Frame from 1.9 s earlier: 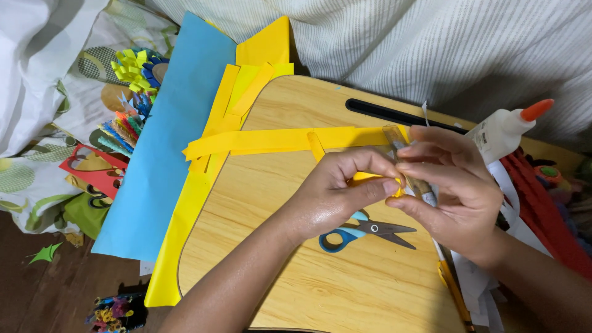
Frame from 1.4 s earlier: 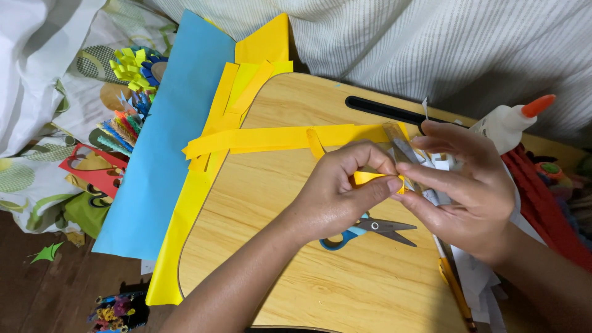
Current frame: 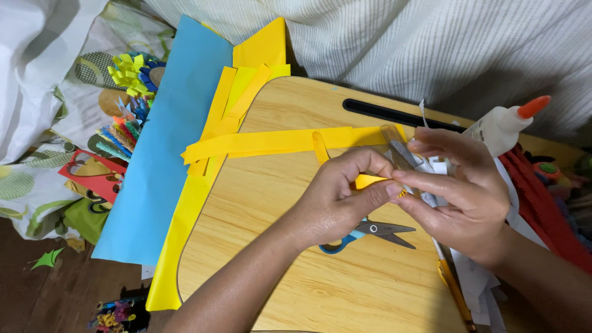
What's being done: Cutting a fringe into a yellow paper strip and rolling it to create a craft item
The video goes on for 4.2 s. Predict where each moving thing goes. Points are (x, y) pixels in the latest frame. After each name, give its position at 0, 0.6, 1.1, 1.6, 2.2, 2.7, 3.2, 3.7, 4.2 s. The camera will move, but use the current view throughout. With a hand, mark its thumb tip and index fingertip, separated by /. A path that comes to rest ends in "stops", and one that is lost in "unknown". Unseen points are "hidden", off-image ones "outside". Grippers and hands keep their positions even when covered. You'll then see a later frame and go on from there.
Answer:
fringed yellow paper strip: (369, 180) (362, 177) (369, 178) (367, 177) (362, 172) (368, 183) (379, 186) (391, 192) (391, 189)
left hand: (399, 187)/(395, 184) (384, 179)/(382, 183) (395, 185)/(392, 188) (394, 184)/(393, 187) (373, 176)/(361, 185) (365, 171)/(367, 159) (379, 184)/(372, 186) (387, 191)/(393, 190) (391, 186)/(385, 187)
right hand: (393, 190)/(401, 173) (389, 189)/(393, 170) (390, 194)/(399, 174) (384, 197)/(401, 170) (388, 187)/(399, 165) (381, 186)/(385, 166) (383, 189)/(384, 172) (385, 203)/(399, 170) (385, 190)/(390, 169)

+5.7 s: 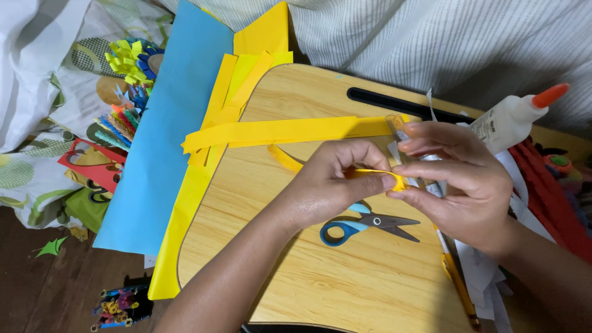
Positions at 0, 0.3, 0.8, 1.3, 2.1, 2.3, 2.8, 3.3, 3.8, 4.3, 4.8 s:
fringed yellow paper strip: (393, 179) (398, 181) (377, 169) (393, 174) (404, 182) (403, 179) (372, 172) (395, 173) (403, 181) (402, 182) (396, 177)
left hand: (397, 181)/(389, 185) (398, 183)/(407, 183) (399, 177)/(397, 173) (390, 171)/(382, 174) (402, 180)/(409, 178) (403, 178)/(401, 176) (402, 175)/(391, 177) (391, 171)/(385, 173) (399, 178)/(415, 170) (400, 174)/(393, 180) (393, 173)/(386, 174)
right hand: (394, 191)/(400, 166) (392, 195)/(408, 156) (397, 174)/(400, 162) (396, 177)/(397, 161) (405, 190)/(405, 165) (400, 189)/(407, 155) (398, 176)/(399, 161) (396, 172)/(398, 161) (397, 192)/(403, 163) (390, 189)/(399, 156) (399, 179)/(400, 163)

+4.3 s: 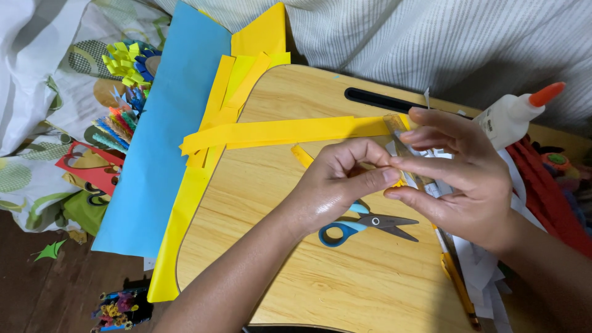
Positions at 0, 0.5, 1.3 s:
right hand: (387, 190)/(395, 157) (396, 179)/(397, 163) (394, 194)/(401, 161)

